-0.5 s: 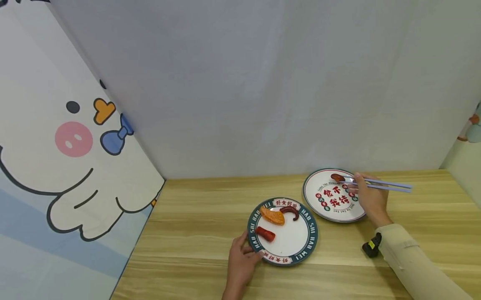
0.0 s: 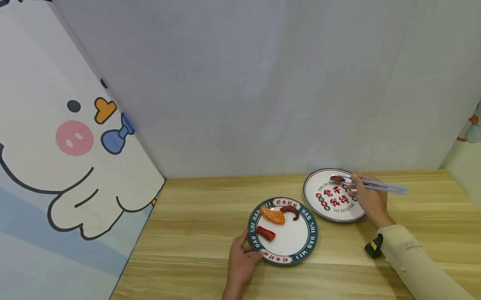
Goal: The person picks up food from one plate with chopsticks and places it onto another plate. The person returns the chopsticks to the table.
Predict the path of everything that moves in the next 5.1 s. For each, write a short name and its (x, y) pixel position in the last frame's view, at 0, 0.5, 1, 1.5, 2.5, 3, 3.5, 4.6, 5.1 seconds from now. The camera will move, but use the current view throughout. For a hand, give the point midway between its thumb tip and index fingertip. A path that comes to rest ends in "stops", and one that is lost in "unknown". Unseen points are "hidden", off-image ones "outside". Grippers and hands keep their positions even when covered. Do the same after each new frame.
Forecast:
pair of light blue chopsticks: (372, 185) (375, 186) (381, 187) (389, 189) (395, 193) (393, 194) (391, 197) (386, 203) (384, 206)
right hand: (343, 174) (345, 175) (352, 176) (355, 176) (360, 177) (356, 178) (353, 180) (348, 185) (345, 188)

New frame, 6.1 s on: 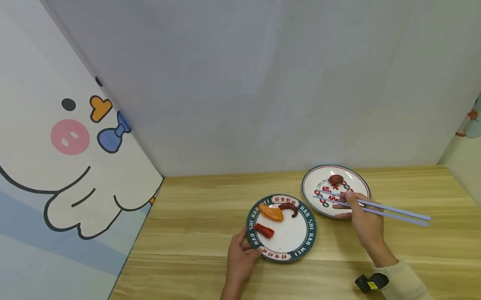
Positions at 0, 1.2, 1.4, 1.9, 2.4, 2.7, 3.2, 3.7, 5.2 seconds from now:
pair of light blue chopsticks: (372, 208) (358, 213) (356, 213) (349, 213) (344, 214) (341, 213) (336, 212) (333, 211) (325, 209)
right hand: (334, 189) (323, 197) (321, 197) (316, 198) (312, 200) (310, 199) (308, 199) (306, 199) (299, 198)

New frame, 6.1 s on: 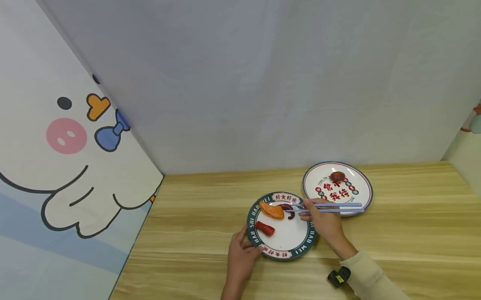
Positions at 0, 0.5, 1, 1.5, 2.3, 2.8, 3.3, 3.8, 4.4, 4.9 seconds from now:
pair of light blue chopsticks: (322, 208) (328, 207) (333, 208) (339, 207) (344, 208) (348, 207) (352, 206) (352, 207) (356, 206) (360, 206)
curved dark red octopus tentacle: (288, 208) (291, 208) (295, 208) (297, 208) (300, 206) (303, 205) (304, 202) (303, 204) (305, 203) (308, 200)
right hand: (298, 197) (302, 196) (308, 195) (312, 195) (317, 195) (320, 193) (324, 192) (322, 193) (329, 190) (332, 188)

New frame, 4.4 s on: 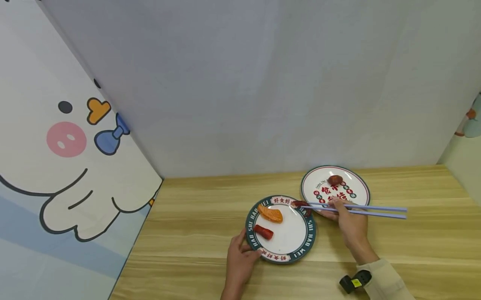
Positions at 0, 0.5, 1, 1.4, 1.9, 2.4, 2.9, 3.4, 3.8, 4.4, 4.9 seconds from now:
pair of light blue chopsticks: (354, 209) (358, 208) (364, 206) (368, 206) (374, 204) (378, 203) (384, 203) (388, 203) (389, 202) (393, 202) (396, 201)
curved dark red octopus tentacle: (304, 206) (307, 203) (311, 200) (314, 198) (320, 194) (324, 193) (329, 192) (331, 191) (332, 190) (337, 189) (340, 188)
right hand: (327, 193) (330, 191) (331, 191) (336, 189) (342, 188) (347, 186) (350, 186) (353, 186) (355, 185) (359, 185) (363, 185)

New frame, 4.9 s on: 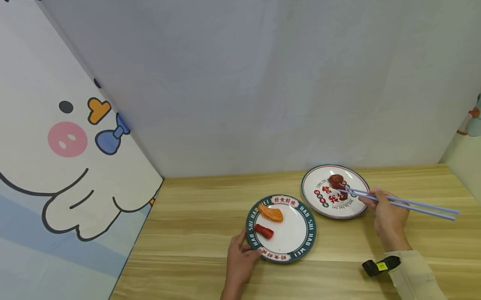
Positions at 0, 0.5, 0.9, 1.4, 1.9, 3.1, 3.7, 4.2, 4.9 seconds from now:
curved dark red octopus tentacle: (341, 187) (344, 187) (347, 187) (348, 187) stops

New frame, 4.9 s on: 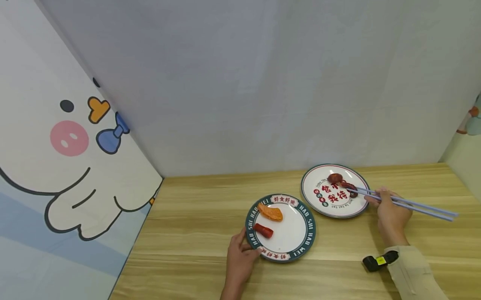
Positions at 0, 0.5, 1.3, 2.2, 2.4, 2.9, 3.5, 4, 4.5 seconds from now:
pair of light blue chopsticks: (401, 202) (398, 202) (398, 204) (400, 201) (399, 201) (394, 201) (388, 203) (380, 207) (372, 209)
right hand: (369, 184) (368, 185) (368, 185) (365, 181) (363, 182) (358, 182) (351, 184) (343, 187) (337, 191)

